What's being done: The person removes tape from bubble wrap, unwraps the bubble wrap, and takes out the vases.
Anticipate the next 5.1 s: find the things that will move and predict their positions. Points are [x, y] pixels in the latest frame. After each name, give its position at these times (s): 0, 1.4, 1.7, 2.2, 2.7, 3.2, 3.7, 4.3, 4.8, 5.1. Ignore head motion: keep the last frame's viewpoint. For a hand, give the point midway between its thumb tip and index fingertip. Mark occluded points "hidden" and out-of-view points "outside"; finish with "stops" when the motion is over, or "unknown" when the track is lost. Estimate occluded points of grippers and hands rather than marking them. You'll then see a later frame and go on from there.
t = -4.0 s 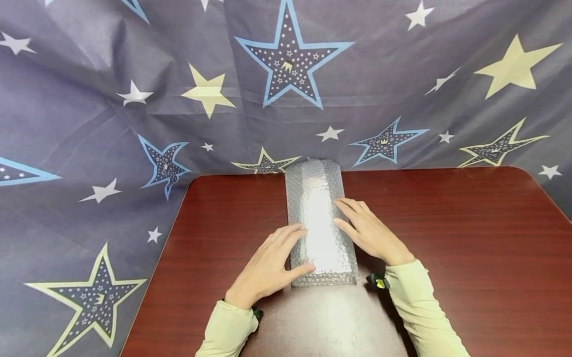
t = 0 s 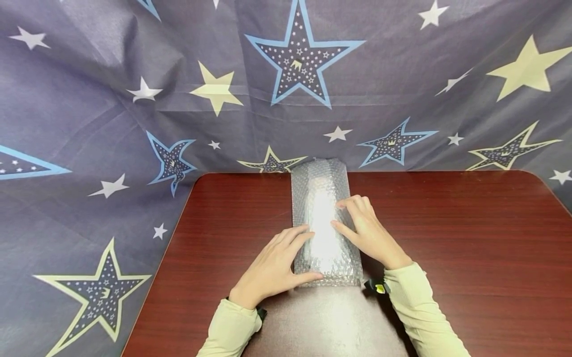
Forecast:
left hand: [311, 253] [311, 253] [312, 253] [310, 244] [308, 237] [304, 234] [300, 234] [292, 229] stops
right hand: [327, 214] [325, 213] [322, 214] [315, 217] [308, 220] [303, 220] [301, 221] [301, 221] [298, 232] [298, 237]

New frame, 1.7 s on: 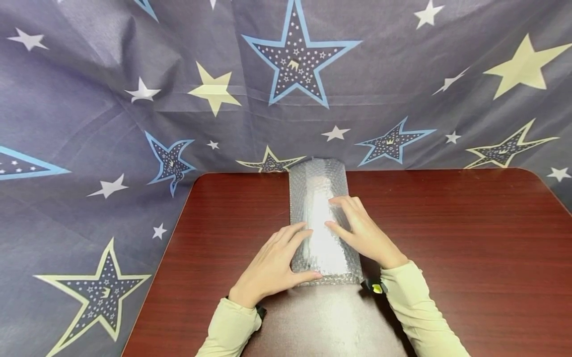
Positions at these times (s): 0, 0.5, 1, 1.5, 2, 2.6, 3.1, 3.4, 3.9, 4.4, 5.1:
left hand: [310, 252] [308, 243] [307, 236] [302, 233] [298, 233] [291, 228] stops
right hand: [321, 213] [313, 216] [306, 219] [301, 219] [299, 220] [299, 220] [296, 231] [296, 236] [298, 239] [301, 237] [309, 233]

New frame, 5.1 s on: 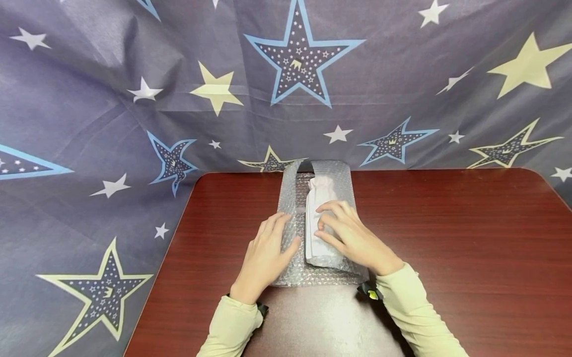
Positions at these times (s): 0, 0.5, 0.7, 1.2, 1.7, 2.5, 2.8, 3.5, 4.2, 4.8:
left hand: [288, 226] [285, 225] [283, 225] [281, 224] [277, 224] [272, 224] [271, 224] [268, 224] [266, 225] [263, 225]
right hand: [312, 233] [316, 232] [318, 232] [321, 230] [326, 229] [330, 226] [333, 226] [337, 225] [341, 222] [346, 222]

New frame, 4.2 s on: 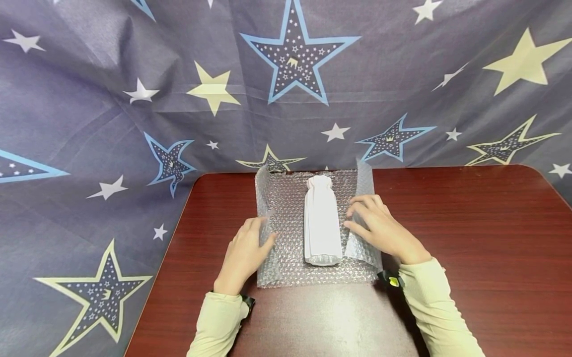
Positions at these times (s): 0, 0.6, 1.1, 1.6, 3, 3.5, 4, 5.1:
left hand: [265, 224] [262, 225] [259, 225] [257, 226] [252, 228] [250, 227] [246, 229] [259, 216]
right hand: [339, 220] [344, 221] [350, 221] [354, 222] [363, 225] [366, 225] [373, 223] [363, 216]

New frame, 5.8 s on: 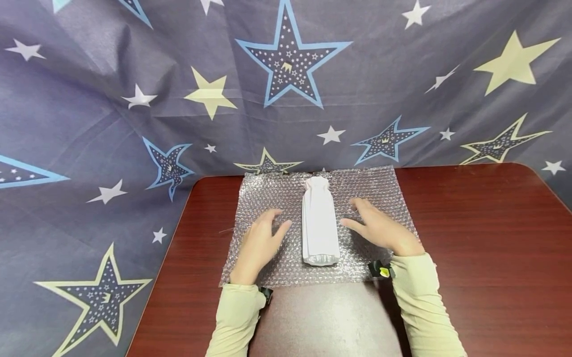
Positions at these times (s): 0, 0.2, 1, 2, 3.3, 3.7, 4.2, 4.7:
white ribbed vase: [319, 221] [319, 221] [319, 221] [319, 221] [318, 221] [318, 218] [316, 213] [315, 207]
left hand: [279, 214] [284, 216] [297, 219] [301, 218] [302, 216] [302, 216] stops
right hand: [338, 209] [336, 209] [325, 209] [321, 208] [317, 208] [318, 207] [316, 205] [317, 201]

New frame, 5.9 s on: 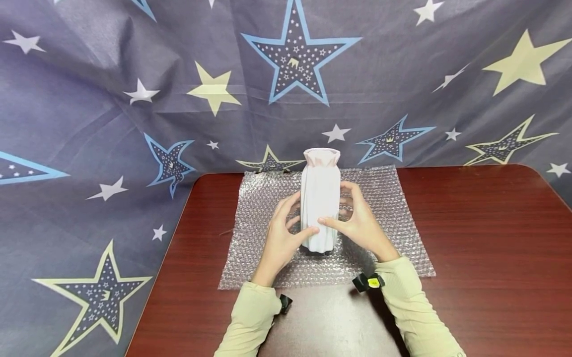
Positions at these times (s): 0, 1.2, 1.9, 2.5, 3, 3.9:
white ribbed vase: [320, 201] [313, 201] [297, 198] [284, 197] [272, 195] [250, 193]
left hand: [302, 209] [296, 209] [280, 205] [267, 205] [257, 203] [236, 200]
right hand: [322, 202] [312, 200] [295, 198] [283, 197] [271, 196] [249, 191]

